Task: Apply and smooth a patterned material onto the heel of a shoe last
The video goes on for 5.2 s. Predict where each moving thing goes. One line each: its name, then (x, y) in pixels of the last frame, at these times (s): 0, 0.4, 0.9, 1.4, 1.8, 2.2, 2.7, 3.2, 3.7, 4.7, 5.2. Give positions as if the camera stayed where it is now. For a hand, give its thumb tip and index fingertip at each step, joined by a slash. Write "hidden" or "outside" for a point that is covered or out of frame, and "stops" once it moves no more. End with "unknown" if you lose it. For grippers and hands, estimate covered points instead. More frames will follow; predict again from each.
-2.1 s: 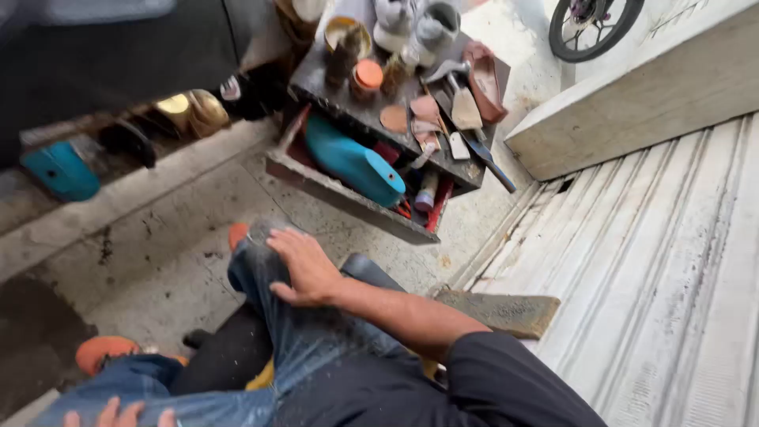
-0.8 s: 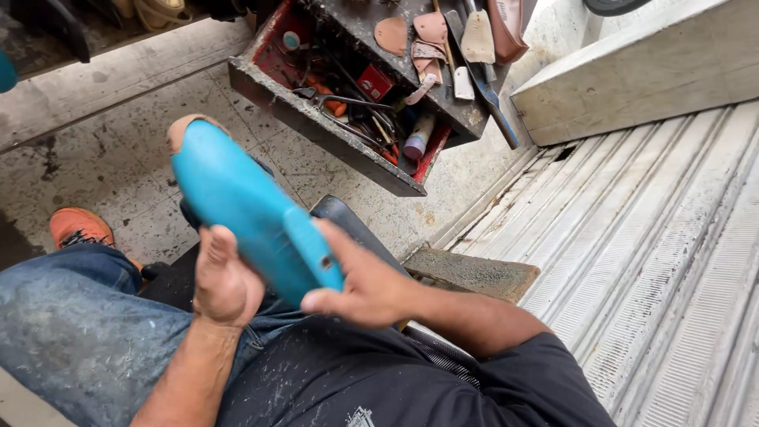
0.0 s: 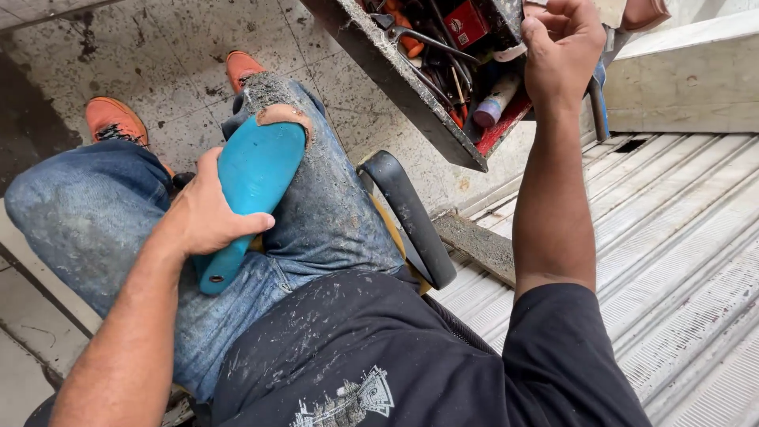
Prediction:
blue plastic shoe last: (253, 184) (239, 204) (243, 199) (243, 195) (249, 192) (267, 180) (261, 195) (239, 206) stops
snakeskin-patterned leather piece: hidden hidden hidden hidden outside (378, 117) (233, 179) (179, 189) (160, 189) (176, 188) (252, 193)
pointed tan leather piece: outside outside outside outside outside outside outside outside outside outside (271, 196)
rounded tan leather piece: outside outside outside outside outside outside outside outside outside (422, 23) (318, 153)
left hand: (272, 226)/(220, 151) (247, 240)/(226, 168) (243, 242)/(212, 171) (246, 238)/(213, 168) (252, 235)/(220, 174) (280, 188)/(261, 136) (243, 189)/(205, 148) (189, 189)/(168, 175) (163, 196)/(159, 230) (206, 183)/(205, 164) (275, 188)/(261, 170)
right hand: (529, 23)/(541, 12) (564, 61)/(584, 50) (604, 15)/(617, 14) (545, 8)/outside outside (409, 130)/(403, 121) outside outside outside (456, 12)/outside (333, 157)/(341, 138)

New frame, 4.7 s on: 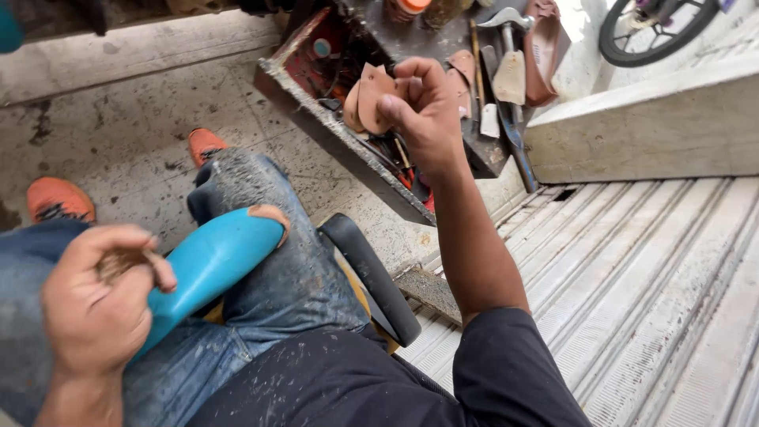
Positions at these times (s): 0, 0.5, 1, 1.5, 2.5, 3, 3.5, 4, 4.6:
blue plastic shoe last: (211, 267) (211, 267) (193, 263) (180, 274) (178, 278) (177, 283) (202, 264) (200, 266) (207, 274)
snakeskin-patterned leather piece: (115, 266) (199, 264) (173, 283) hidden hidden hidden hidden hidden (123, 306)
pointed tan leather piece: (375, 97) (221, 256) (198, 260) (234, 245) (238, 249) (244, 244) (167, 260) (158, 272) (153, 272)
rounded tan leather piece: (353, 109) (264, 228) (248, 247) hidden hidden hidden (233, 270) (230, 285) (255, 235)
left hand: (150, 258)/(149, 239) (223, 258)/(208, 241) (204, 266)/(180, 253) (222, 266)/(213, 252) (236, 269)/(225, 246) (236, 266)/(227, 240) (180, 289)/(147, 262) (173, 297)/(141, 271) (165, 295)/(130, 264)
right hand: (381, 101)/(395, 80) (283, 224)/(290, 206) (260, 246)/(265, 234) (251, 253)/(251, 247) (253, 262)/(241, 246) (271, 261)/(242, 216) (241, 258)/(235, 254) (237, 278)/(235, 277) (258, 244)/(258, 204)

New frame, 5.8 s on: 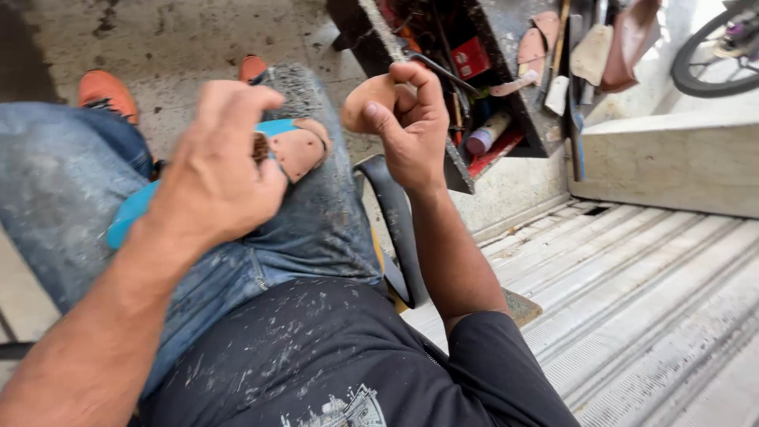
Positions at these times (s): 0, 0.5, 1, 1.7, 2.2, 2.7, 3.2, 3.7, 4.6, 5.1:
blue plastic shoe last: (213, 180) (213, 180) (214, 176) outside hidden hidden hidden hidden hidden hidden
snakeskin-patterned leather piece: (260, 148) (290, 141) (298, 147) (17, 57) hidden hidden hidden hidden hidden hidden
rounded tan leather piece: (366, 102) (539, 30) (526, 30) hidden hidden hidden hidden hidden hidden hidden
left hand: (261, 165)/(274, 99) (274, 122)/(259, 113) (292, 140)/(263, 102) outside/(5, 42) unknown
right hand: (372, 102)/(396, 71) (546, 36)/(568, 14) (298, 164)/(315, 122) (6, 44)/outside unknown

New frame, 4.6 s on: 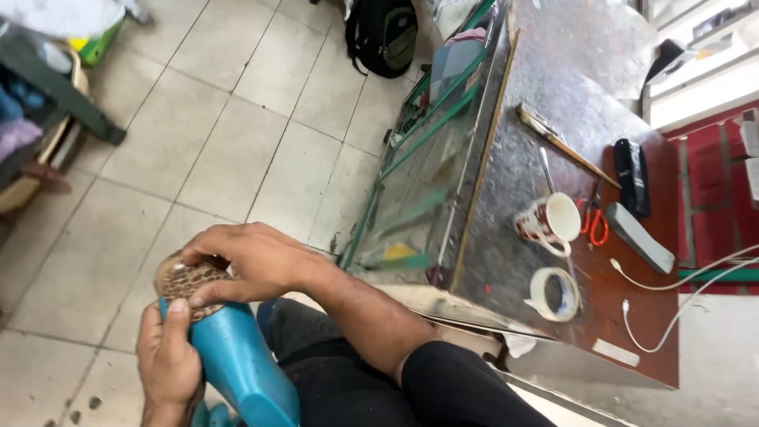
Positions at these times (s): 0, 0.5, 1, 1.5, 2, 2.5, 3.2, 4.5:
blue plastic shoe last: (235, 350) (137, 81) outside outside outside outside outside (442, 4)
snakeskin-patterned leather piece: (192, 287) (123, 13) outside outside outside outside outside (469, 38)
left hand: (173, 299)/(182, 302) (101, 34)/(118, 41) outside outside outside outside outside outside/(461, 37)
right hand: (192, 299)/(179, 257) outside outside outside outside outside outside (464, 38)/(489, 55)

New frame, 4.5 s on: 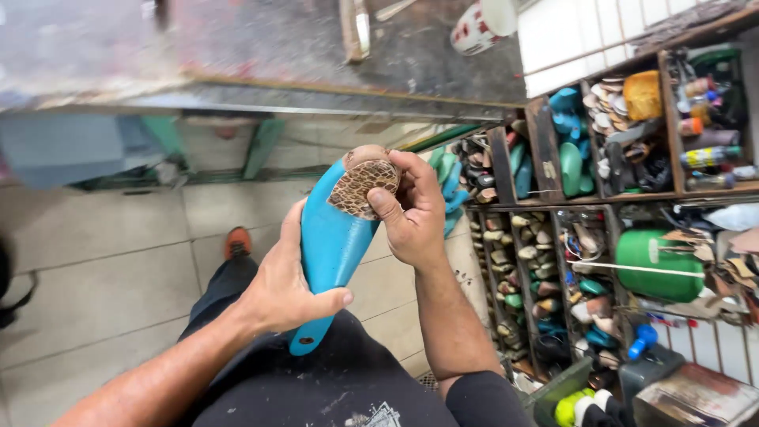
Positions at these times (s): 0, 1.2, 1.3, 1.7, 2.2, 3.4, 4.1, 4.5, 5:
blue plastic shoe last: (336, 243) (550, 212) (558, 224) (571, 276) (583, 267) (616, 287) (591, 284) (588, 281) (583, 281)
snakeskin-patterned leather piece: (363, 189) (548, 163) (555, 176) (563, 239) (571, 240) (605, 265) (572, 266) stops
left hand: (355, 299)/(310, 193) (591, 227)/(513, 186) (605, 242)/(521, 204) (599, 267)/(556, 235) (590, 249)/(581, 236) (608, 269)/(605, 251) (568, 262)/(569, 248) (566, 259)/(561, 245) (571, 254)/(551, 240)
right hand: (377, 196)/(397, 159) (559, 159)/(561, 138) (565, 168)/(565, 147) (555, 219)/(550, 199) (563, 230)/(561, 207) (606, 264)/(600, 247) (591, 254)/(573, 253) (586, 261)/(583, 256) (581, 260)/(580, 257)

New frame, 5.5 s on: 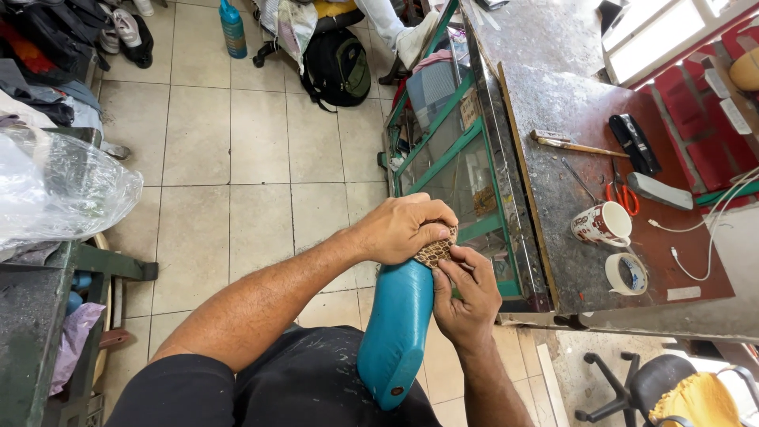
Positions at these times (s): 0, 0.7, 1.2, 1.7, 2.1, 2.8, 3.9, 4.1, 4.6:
blue plastic shoe last: (400, 318) (395, 323) (393, 325) (388, 330) (392, 342) (390, 337) (381, 338) (382, 339) (385, 333)
snakeskin-patterned leather piece: (435, 249) (432, 252) (433, 258) (429, 267) (434, 287) (432, 285) (422, 281) stops
left hand: (448, 228)/(458, 223) (443, 233)/(449, 234) (441, 240)/(447, 236) (435, 248)/(445, 239) (442, 269)/(450, 252) (431, 263)/(453, 252) (423, 259)/(442, 249) (425, 260)/(444, 249) (430, 255)/(446, 244)
right hand: (438, 266)/(441, 258) (450, 263)/(448, 254) (452, 258)/(450, 252) (437, 275)/(441, 264) (442, 292)/(450, 278) (440, 288)/(438, 278) (428, 288)/(430, 275) (431, 288)/(433, 274) (437, 282)/(434, 272)

